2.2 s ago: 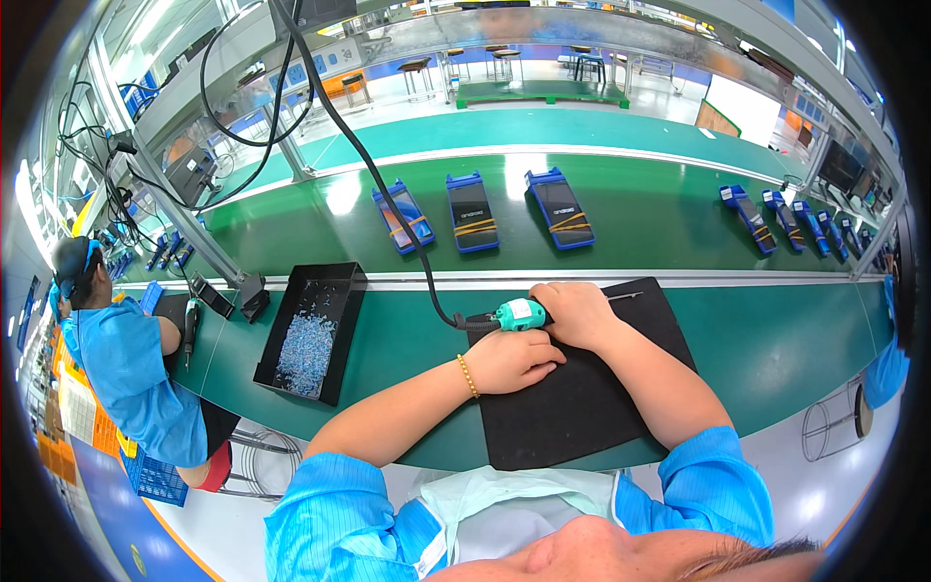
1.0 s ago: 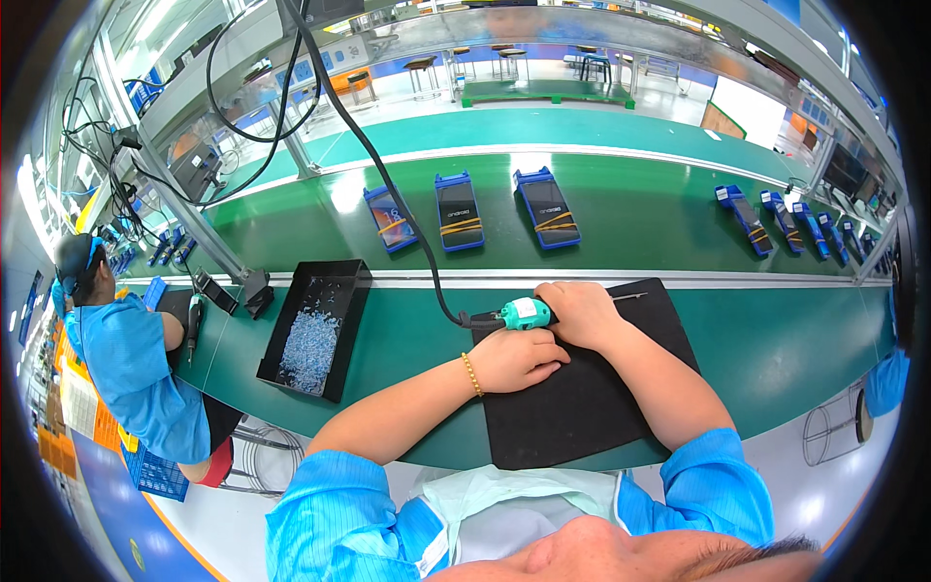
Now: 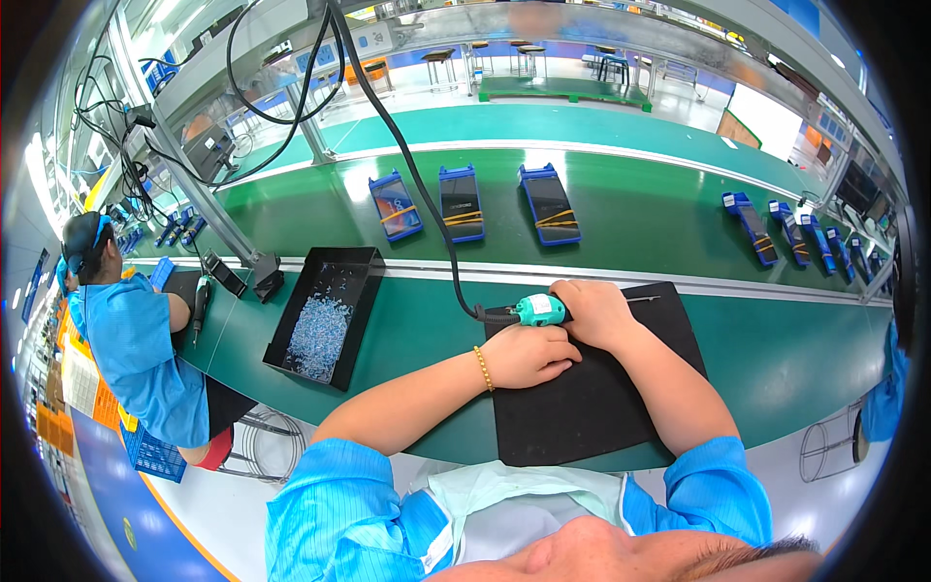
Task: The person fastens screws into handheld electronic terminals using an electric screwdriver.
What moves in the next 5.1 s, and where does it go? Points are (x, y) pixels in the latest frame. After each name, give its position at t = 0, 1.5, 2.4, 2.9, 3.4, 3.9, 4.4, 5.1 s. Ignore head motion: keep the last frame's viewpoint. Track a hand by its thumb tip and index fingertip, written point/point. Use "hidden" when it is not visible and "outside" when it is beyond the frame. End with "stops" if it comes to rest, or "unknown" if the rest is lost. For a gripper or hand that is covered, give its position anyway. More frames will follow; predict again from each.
green and black electric screwdriver: (563, 308) (551, 307) (810, 229) (883, 315) (885, 312) (882, 292) (875, 295) (864, 298)
blue handheld terminal: (752, 228) (752, 228) (752, 228) (752, 228) (752, 228) (752, 228) (734, 221) (765, 248)
right hand: (563, 317)/(560, 295) (555, 311)/(556, 290) (767, 223)/(783, 200) (860, 294)/(874, 272) (867, 294)/(880, 273) (863, 283)/(869, 261) unknown

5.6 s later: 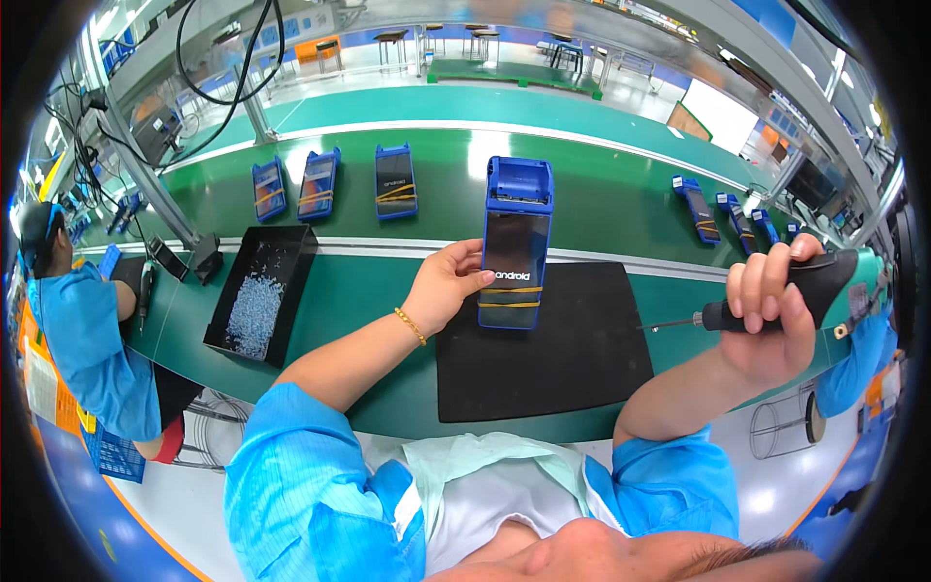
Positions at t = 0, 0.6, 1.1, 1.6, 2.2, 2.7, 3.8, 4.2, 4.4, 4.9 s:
green and black electric screwdriver: (800, 291) (765, 273) (759, 274) (757, 280) (768, 282) (772, 283) (782, 293) (780, 295) (781, 296) (771, 297)
blue handheld terminal: (515, 244) (497, 234) (502, 239) (500, 242) (496, 237) (488, 229) (489, 276) (497, 280) (496, 282) (497, 291)
left hand: (491, 277)/(491, 245) (484, 279)/(484, 248) (481, 279)/(479, 248) (482, 276)/(480, 246) (475, 269)/(472, 243) (467, 248)/(480, 228) (473, 262)/(494, 270) (480, 279)/(493, 267) (481, 286)/(494, 266) (486, 297)/(496, 266)
right hand: (790, 298)/(789, 239) (766, 274)/(769, 221) (778, 275)/(773, 216) (782, 283)/(778, 222) (776, 284)/(779, 228) (775, 283)/(779, 228) (772, 286)/(776, 235) (786, 295)/(789, 239) (787, 297)/(786, 242) unknown

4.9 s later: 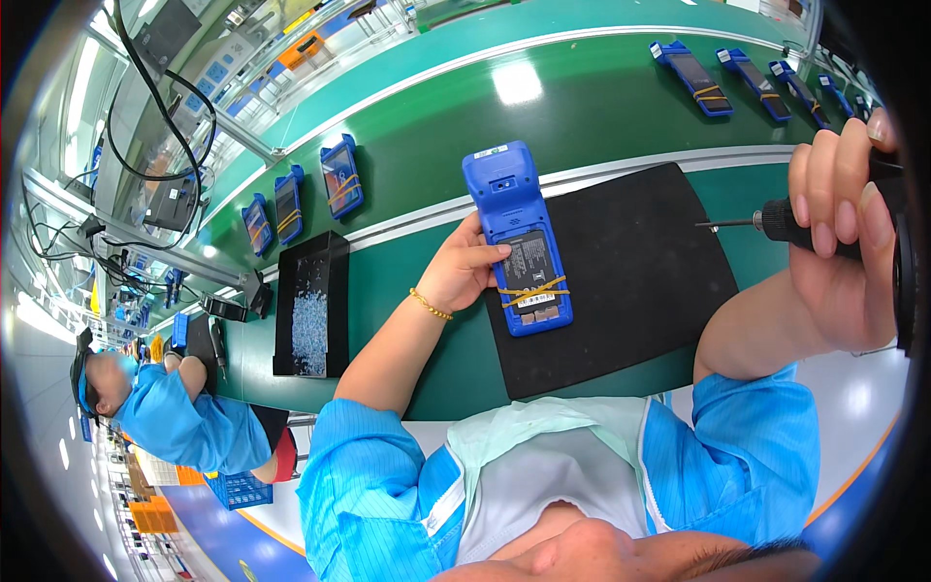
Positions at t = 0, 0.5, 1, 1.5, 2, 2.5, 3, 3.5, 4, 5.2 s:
green and black electric screwdriver: (850, 213) (835, 217) (820, 176) (487, 220) (283, 184) (188, 269) (177, 292) (183, 296) (176, 293) (225, 253)
blue handheld terminal: (518, 240) (524, 248) (521, 254) (511, 260) stops
blue handheld terminal: (692, 79) (692, 79) (692, 79) (692, 79) (692, 79) (657, 66) (615, 85) (593, 228) (575, 230) (572, 242)
left hand: (510, 249)/(515, 208) (517, 262)/(518, 234) (519, 271)/(486, 271) (533, 272)/(494, 134) (277, 188)/(243, 137) (175, 259)/(150, 259) (155, 294)/(136, 295) (148, 320)/(134, 315) (145, 323)/(132, 315) (176, 285)/(172, 250)

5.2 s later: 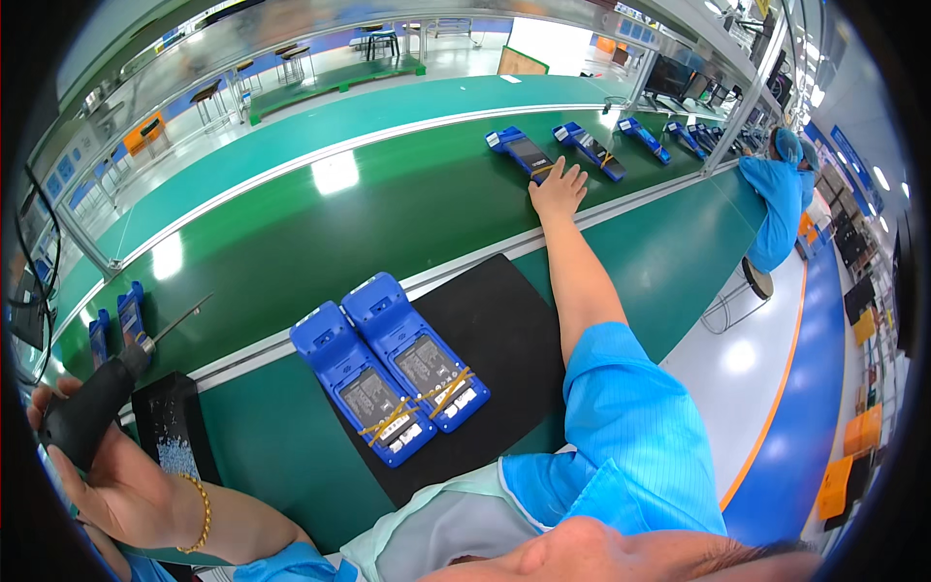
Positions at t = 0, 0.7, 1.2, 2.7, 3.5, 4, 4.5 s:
green and black electric screwdriver: (87, 412) (93, 423) hidden hidden hidden (128, 541) (127, 549)
blue handheld terminal: (525, 156) (500, 162) (475, 310) (475, 323) stops
right hand: (535, 183)/(566, 158) (528, 188)/(517, 179) (525, 317)/(502, 289) (517, 308)/(517, 302) (504, 309)/(501, 307) stops

